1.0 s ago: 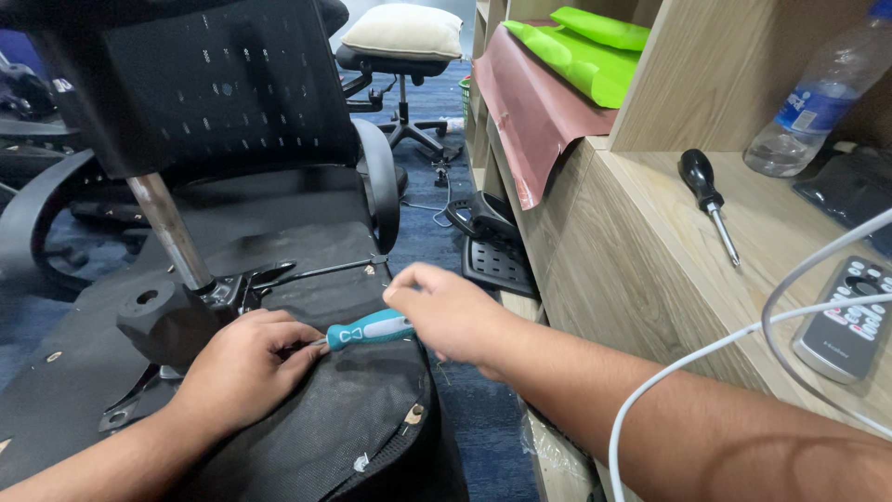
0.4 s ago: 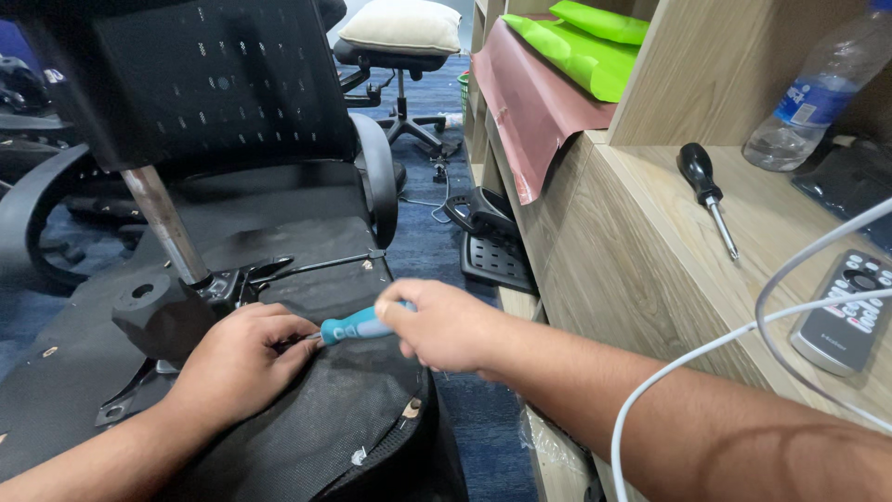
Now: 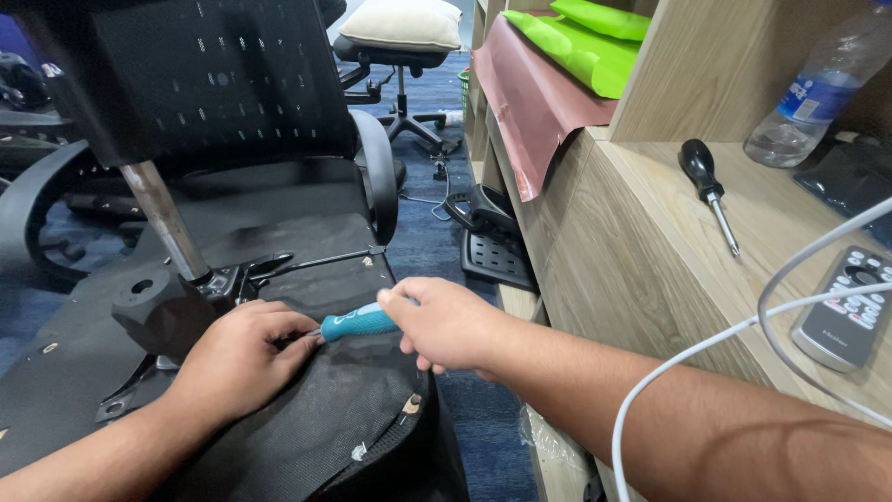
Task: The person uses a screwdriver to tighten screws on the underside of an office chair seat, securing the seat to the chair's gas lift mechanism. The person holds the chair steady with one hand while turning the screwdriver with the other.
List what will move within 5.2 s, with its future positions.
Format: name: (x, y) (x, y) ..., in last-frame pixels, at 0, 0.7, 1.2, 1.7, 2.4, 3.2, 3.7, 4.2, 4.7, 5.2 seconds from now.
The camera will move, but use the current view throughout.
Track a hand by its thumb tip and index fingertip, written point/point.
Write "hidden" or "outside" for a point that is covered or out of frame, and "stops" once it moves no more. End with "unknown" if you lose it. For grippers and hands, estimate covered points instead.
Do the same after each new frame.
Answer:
right hand: (394, 312)/(389, 321) (390, 293)/(392, 285) (398, 306)/(402, 313) (389, 309)/(385, 322) (387, 280)/(377, 284) (382, 319)/(368, 319) (381, 301)/(367, 296) (384, 299)/(373, 285) (394, 295)/(392, 279) (394, 303)/(397, 313)

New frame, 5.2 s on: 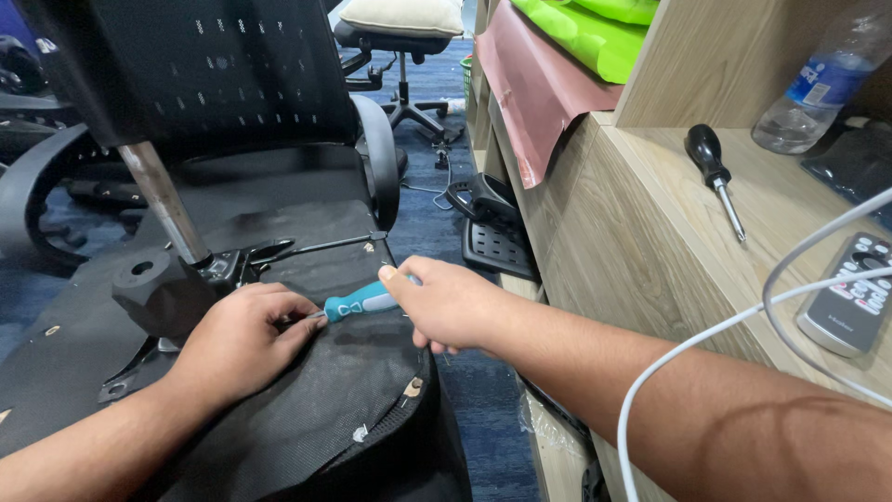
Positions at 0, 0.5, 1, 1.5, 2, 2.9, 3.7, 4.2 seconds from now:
right hand: (396, 286)/(399, 297) (392, 281)/(393, 303) (394, 289)/(391, 298) (395, 285)/(389, 295) (391, 285)/(383, 287) (401, 289)/(404, 298) (390, 286)/(395, 279) (392, 287)/(396, 293)

